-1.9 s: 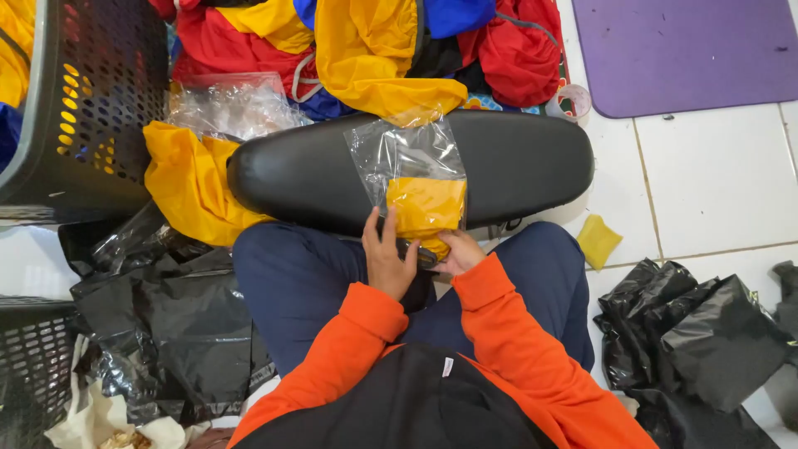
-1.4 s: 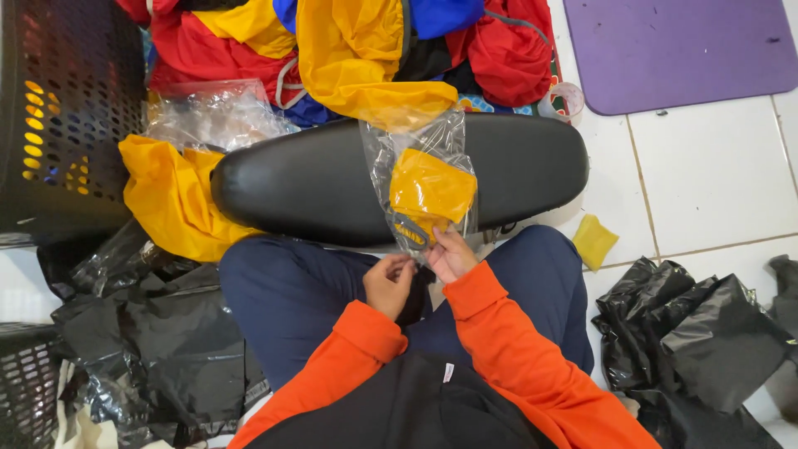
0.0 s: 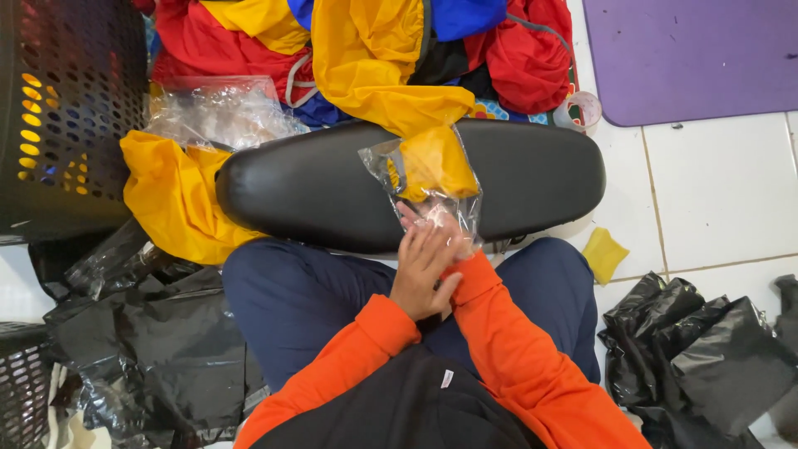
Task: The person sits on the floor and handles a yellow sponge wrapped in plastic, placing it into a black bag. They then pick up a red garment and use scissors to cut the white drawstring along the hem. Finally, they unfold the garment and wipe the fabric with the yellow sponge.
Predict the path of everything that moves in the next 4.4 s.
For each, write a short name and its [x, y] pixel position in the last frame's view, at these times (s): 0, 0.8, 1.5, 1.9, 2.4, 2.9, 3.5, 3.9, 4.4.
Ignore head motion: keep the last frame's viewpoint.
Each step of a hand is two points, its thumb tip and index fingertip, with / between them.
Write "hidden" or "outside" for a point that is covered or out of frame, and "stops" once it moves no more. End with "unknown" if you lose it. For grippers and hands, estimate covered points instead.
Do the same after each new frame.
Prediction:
folded yellow cloth: [435, 165] [439, 182] [411, 157] [411, 164] [414, 165] [421, 175] [422, 193] [425, 189] [416, 175]
clear plastic bag: [424, 187] [431, 214] [407, 188] [406, 194] [412, 202] [417, 188] [421, 189] [420, 187] [408, 179]
left hand: [462, 271]/[461, 237] [419, 210]/[431, 204] [381, 208]/[387, 197] [386, 212]/[387, 217] [380, 217]/[380, 217] [384, 220]/[385, 215] [369, 201]/[378, 213] [370, 209]/[380, 224] [355, 205]/[343, 188]
right hand: [444, 208]/[415, 193] [443, 246]/[468, 214] [491, 250]/[482, 241] [459, 216]/[453, 216] [465, 217]/[458, 216] [491, 216]/[476, 207] [473, 194]/[464, 211] [489, 178]/[489, 172] [384, 200]/[381, 165]

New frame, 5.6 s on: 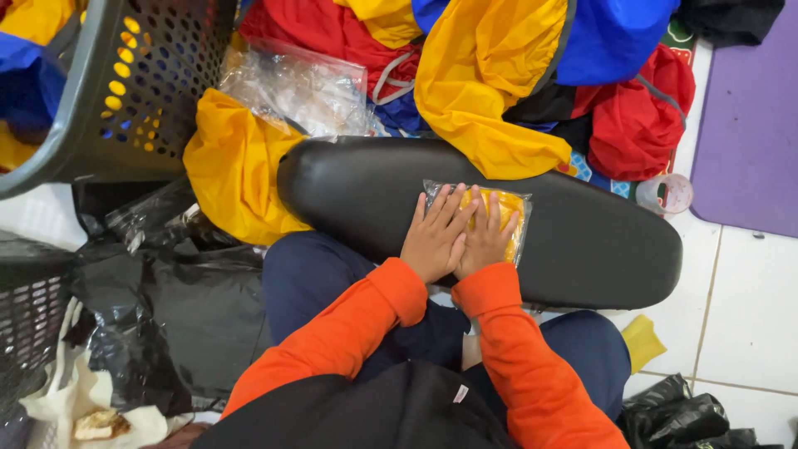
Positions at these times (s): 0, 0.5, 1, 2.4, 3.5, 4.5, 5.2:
folded yellow cloth: [486, 218] [483, 219] [484, 221] [512, 262] [487, 243] [555, 265] [460, 296]
clear plastic bag: [478, 221] [478, 220] [476, 224] [517, 266] [487, 242] [559, 252] [460, 288]
black plastic bag: hidden hidden hidden [391, 299] [367, 215] [375, 211] [369, 207]
left hand: [464, 234]/[478, 200] [428, 283]/[437, 258] [214, 280]/[215, 256] [272, 420]/[257, 389] [431, 259]/[434, 239] [426, 254]/[426, 227] [413, 267]/[435, 233]
right hand: [458, 233]/[452, 200] [446, 227]/[453, 193] [443, 231]/[451, 198] [470, 320]/[466, 264] [496, 230]/[547, 204] [565, 259]/[580, 252] [461, 276]/[473, 240]

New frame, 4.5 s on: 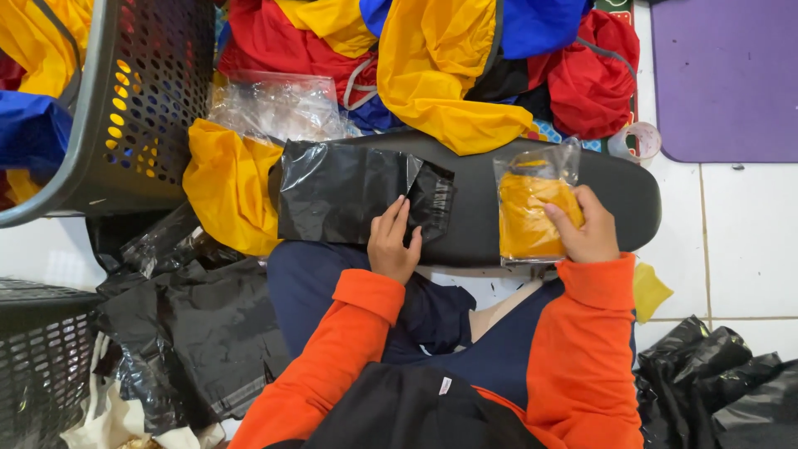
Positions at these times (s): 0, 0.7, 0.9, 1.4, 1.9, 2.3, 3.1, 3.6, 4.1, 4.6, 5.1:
folded yellow cloth: [536, 216] [452, 258] [448, 262] [446, 264] [447, 253] [440, 249] [443, 249] [454, 243] [463, 249] [476, 257] [497, 265]
clear plastic bag: [537, 203] [451, 251] [448, 258] [447, 266] [447, 257] [441, 253] [444, 253] [454, 244] [465, 252] [476, 261] [499, 269]
black plastic bag: [362, 193] [356, 191] [359, 186] [371, 185] [389, 178] [393, 180] [394, 184] [404, 179] [395, 191] [391, 195] [442, 205]
left hand: [415, 226]/[409, 199] [405, 240]/[418, 203] [407, 240]/[423, 203] [423, 241]/[442, 215] [419, 237]/[435, 215] [400, 218]/[351, 211] [412, 217]/[403, 225] [406, 239]/[408, 231] [409, 262]/[412, 254] [446, 217]/[444, 211] [465, 239]/[467, 229]
right hand: [546, 209]/[560, 202] [450, 240]/[458, 210] [450, 223]/[444, 204] [451, 221]/[455, 198] [462, 206]/[462, 197] [460, 207]/[461, 202] [460, 249]/[456, 241] [472, 245]/[466, 242] [472, 246]/[476, 236] [462, 262]/[485, 239] [492, 271]/[525, 250]

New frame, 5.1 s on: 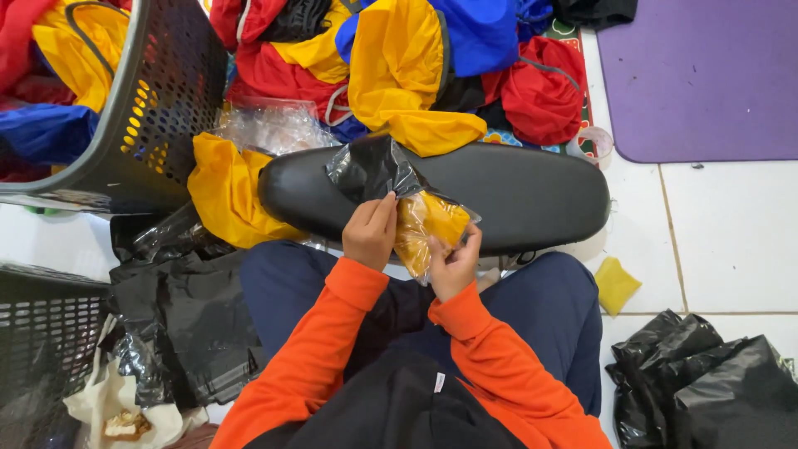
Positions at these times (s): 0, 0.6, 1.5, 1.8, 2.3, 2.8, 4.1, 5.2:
folded yellow cloth: [428, 228] [453, 218] [458, 212] [444, 217] hidden hidden hidden hidden
clear plastic bag: [430, 232] [457, 219] [458, 215] [443, 220] hidden hidden hidden hidden
black plastic bag: [372, 172] [388, 132] [451, 149] [441, 166] [408, 182] [387, 183] [396, 178] [404, 193]
left hand: [394, 203]/[394, 193] [431, 200]/[440, 196] [421, 217]/[418, 218] [426, 251]/[411, 227] [399, 255]/[399, 258] [367, 238]/[361, 207] [361, 218]/[380, 213] [377, 202]/[372, 221]
right hand: [429, 238]/[459, 220] [431, 233]/[440, 219] [460, 208]/[471, 194] [450, 208]/[458, 201] [420, 207]/[424, 197] [409, 215]/[412, 203] [443, 222]/[427, 212] [443, 207]/[447, 230]

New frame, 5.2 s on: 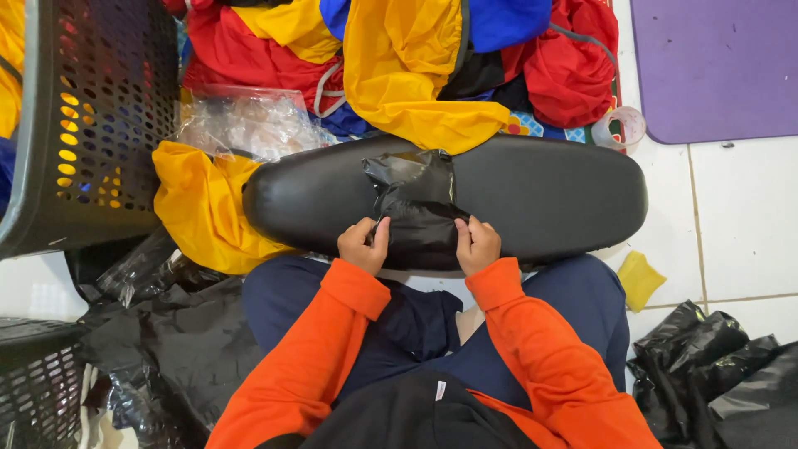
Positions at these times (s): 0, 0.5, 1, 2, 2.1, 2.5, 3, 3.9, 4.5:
black plastic bag: [415, 206] [410, 199] [401, 185] [426, 189] [433, 200] [470, 238] [771, 397] hidden hidden
left hand: [385, 220]/[380, 242] [380, 219]/[377, 239] [380, 215]/[374, 205] [397, 199]/[392, 174] [412, 208]/[407, 181] [429, 232]/[431, 181] [468, 232]/[480, 211] [360, 158]/[362, 149] [273, 149]/[256, 155]
right hand: [460, 219]/[465, 244] [444, 213]/[458, 193] [383, 199]/[383, 166] [398, 281]/[401, 202] [432, 258]/[416, 213] [487, 279]/[496, 256] outside/[785, 415] [398, 191]/[404, 164] [360, 142]/[361, 101]

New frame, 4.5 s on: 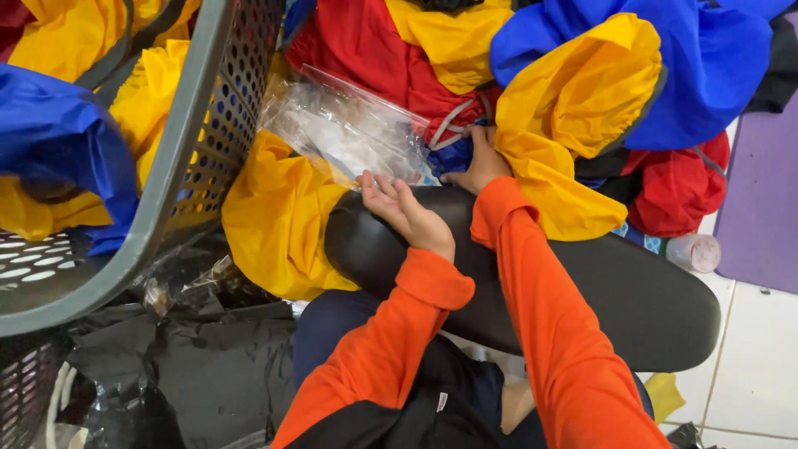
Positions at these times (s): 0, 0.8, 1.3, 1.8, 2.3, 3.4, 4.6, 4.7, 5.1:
red garment with pale trim: [424, 97] [424, 97] [512, 69] [533, 220] [549, 343] [537, 360] [530, 343] [527, 338] [537, 327]
dark blue garment: [451, 153] [469, 185] [470, 163] [458, 174] stops
left hand: [393, 177]/[361, 170] [418, 176]/[410, 157] [530, 238]/[530, 216] [496, 202]/[499, 181] [523, 235]/[531, 215] [545, 313]/[558, 288] [523, 280]/[539, 252] [522, 272]/[532, 242] [499, 341]/[500, 312]
right hand: [448, 177]/[465, 133] [512, 217]/[504, 197] [591, 61]/[578, 81] unknown

